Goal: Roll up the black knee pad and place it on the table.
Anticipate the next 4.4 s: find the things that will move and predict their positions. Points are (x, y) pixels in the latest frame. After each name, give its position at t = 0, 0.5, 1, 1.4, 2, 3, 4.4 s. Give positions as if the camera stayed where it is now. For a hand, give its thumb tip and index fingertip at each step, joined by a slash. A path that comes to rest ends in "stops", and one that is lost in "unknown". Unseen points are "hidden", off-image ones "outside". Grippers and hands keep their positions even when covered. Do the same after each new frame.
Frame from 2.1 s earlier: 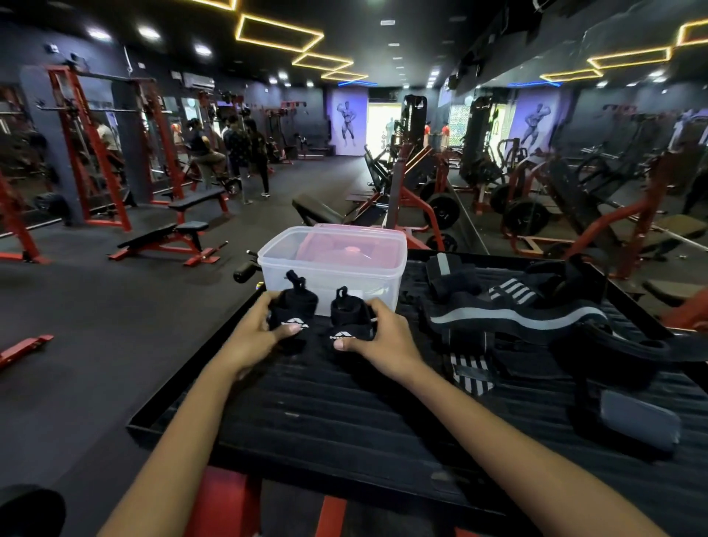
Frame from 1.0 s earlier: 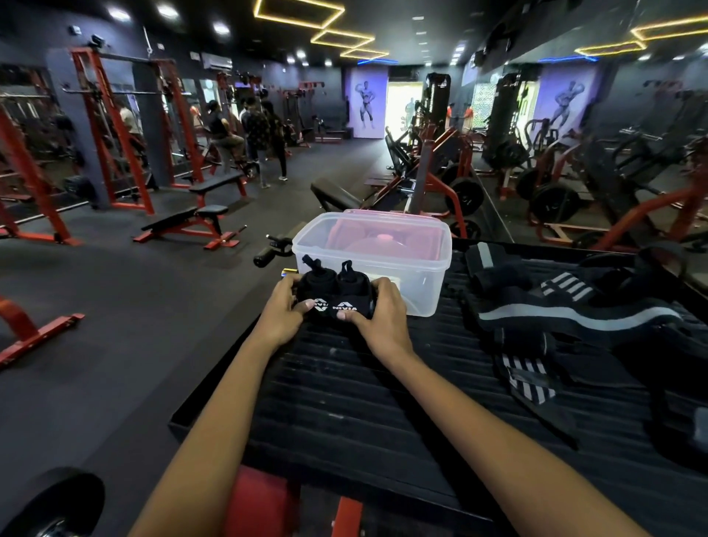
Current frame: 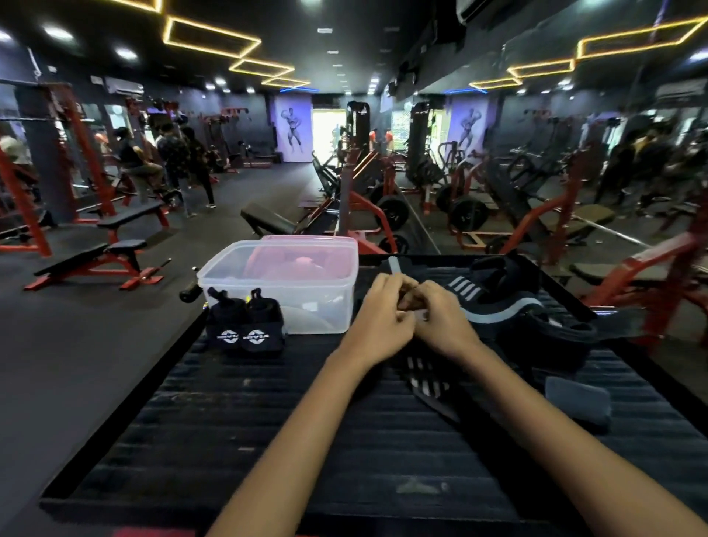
black knee wrap with gray stripe: (498, 316) (456, 314) (443, 301) (438, 260) (419, 287) (459, 316) (487, 329)
left hand: (409, 313)/(415, 290) (430, 341)/(426, 334) (437, 330)/(418, 322) (408, 292)/(394, 300) (405, 295)/(400, 272) (424, 392)/(451, 373) (488, 299)/(476, 312)
right hand: (400, 314)/(400, 303) (459, 343)/(447, 294) (465, 325)/(452, 283) (464, 273)/(441, 226) (452, 262)/(449, 271) (480, 242)/(485, 226) (510, 277)/(508, 262)

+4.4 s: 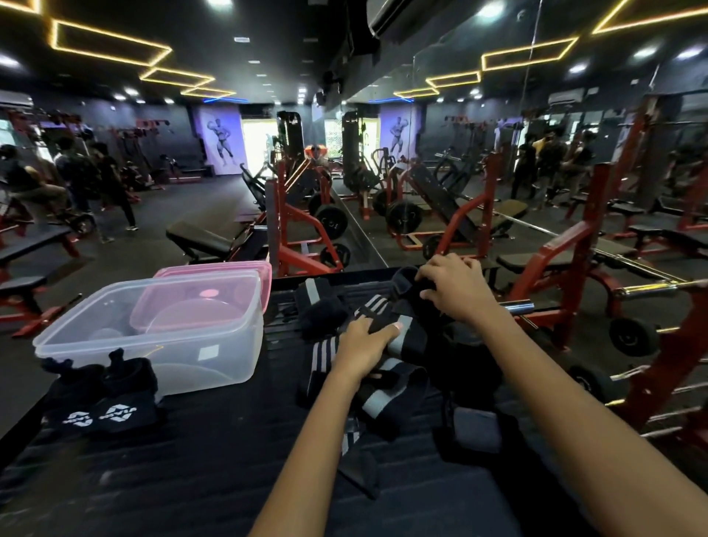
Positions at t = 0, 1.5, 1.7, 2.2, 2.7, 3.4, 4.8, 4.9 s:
black knee wrap with gray stripe: (396, 360) (369, 358) (360, 345) (339, 329) (324, 315) (314, 338) (320, 358) (323, 353)
left hand: (399, 321)/(388, 338) (372, 307)/(379, 307) (363, 296)/(370, 290) (321, 277)/(327, 272) (295, 274)/(296, 266) (264, 318)/(268, 317) (314, 370)/(311, 353) (320, 364)/(311, 325)
right hand: (423, 292)/(421, 276) (436, 304)/(439, 286) (407, 341)/(403, 324) (402, 373)/(399, 370) (390, 342)/(374, 340) (321, 297)/(340, 278) (319, 379)/(319, 355) (326, 358)/(326, 339)

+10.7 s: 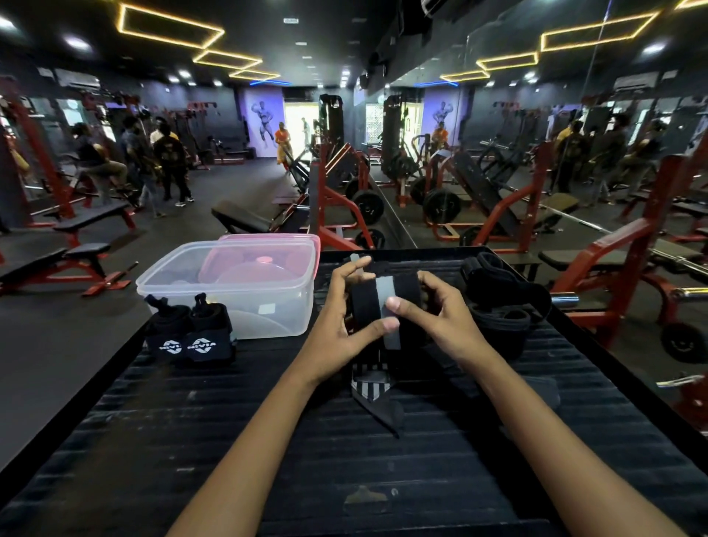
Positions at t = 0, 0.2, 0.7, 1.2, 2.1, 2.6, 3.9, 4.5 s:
black knee wrap with gray stripe: (386, 307) (385, 300) (379, 293) (366, 288) (401, 315) (403, 323) (168, 357) (150, 362)
left hand: (390, 317)/(376, 273) (387, 310)/(378, 278) (386, 310)/(371, 275) (357, 282)/(372, 282) (390, 312)/(396, 297) (401, 342)/(394, 298) (188, 376)/(161, 332) (144, 380)/(130, 349)
right hand: (391, 301)/(390, 287) (388, 311)/(391, 276) (388, 316)/(393, 280) (387, 314)/(389, 271) (408, 300)/(406, 268) (406, 290)/(393, 293) (165, 400)/(174, 353) (149, 402)/(170, 359)

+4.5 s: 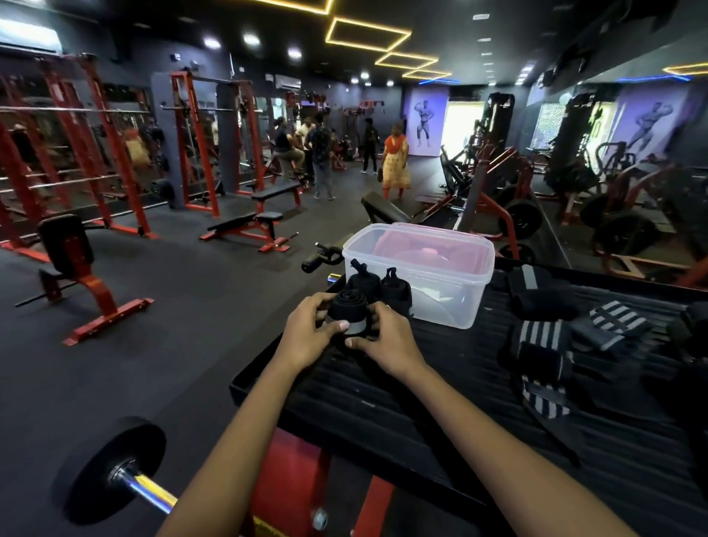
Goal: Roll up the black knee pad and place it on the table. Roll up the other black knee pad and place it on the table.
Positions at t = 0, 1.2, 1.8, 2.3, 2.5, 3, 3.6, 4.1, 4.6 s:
black knee wrap with gray stripe: (538, 289) (532, 285) (577, 281) (617, 301) (612, 304) (640, 325) (656, 329) (653, 281) (646, 264)
left hand: (344, 324)/(338, 297) (515, 327)/(521, 308) (529, 335)/(528, 285) (541, 320)/(532, 326) (533, 316)/(530, 323) (503, 300)/(521, 285) (497, 293)/(492, 267) (519, 340)/(513, 286) (539, 352)/(526, 342)
right hand: (345, 343)/(361, 314) (535, 318)/(537, 281) (595, 299)/(607, 272) (656, 263)/(665, 226) (657, 248)/(675, 219) (703, 293)/(699, 277) (699, 319)/outside (685, 223)/(686, 244) outside/(679, 192)

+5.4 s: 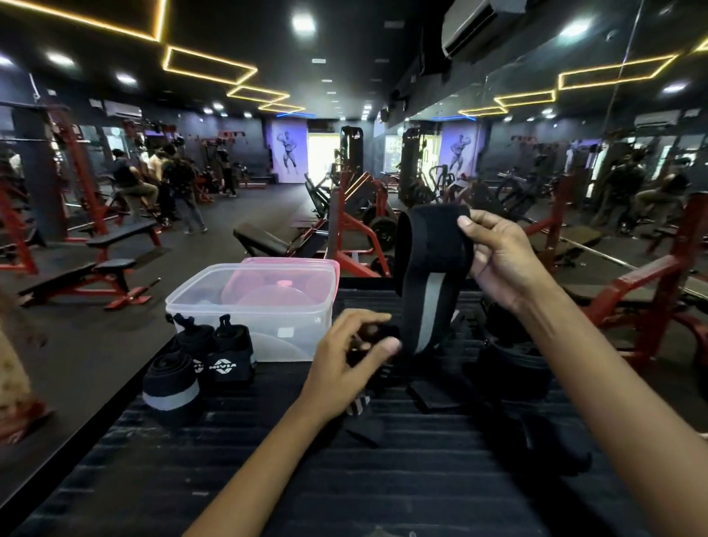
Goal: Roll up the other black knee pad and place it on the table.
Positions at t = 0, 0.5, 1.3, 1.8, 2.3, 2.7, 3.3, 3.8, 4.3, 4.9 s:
black knee wrap with gray stripe: (431, 277) (427, 289) (405, 303) (407, 260) (425, 339) (414, 318) (383, 329) (417, 342) (416, 340) (411, 336)
left hand: (397, 343)/(391, 322) (409, 333)/(417, 319) (375, 300)/(391, 286) (315, 272)/(311, 247) (341, 308)/(328, 291) (347, 325)/(348, 319) (365, 325)/(370, 302) (419, 358)/(418, 314) (413, 345)/(410, 318) (410, 342)/(411, 323)
right hand: (456, 220)/(456, 215) (456, 217)/(466, 205) (449, 314)/(468, 295) (447, 287)/(452, 294) (456, 335)/(445, 323) (449, 274)/(438, 274) (365, 302)/(381, 326) (422, 317)/(415, 313) (419, 335)/(420, 330) (424, 344)/(423, 314)

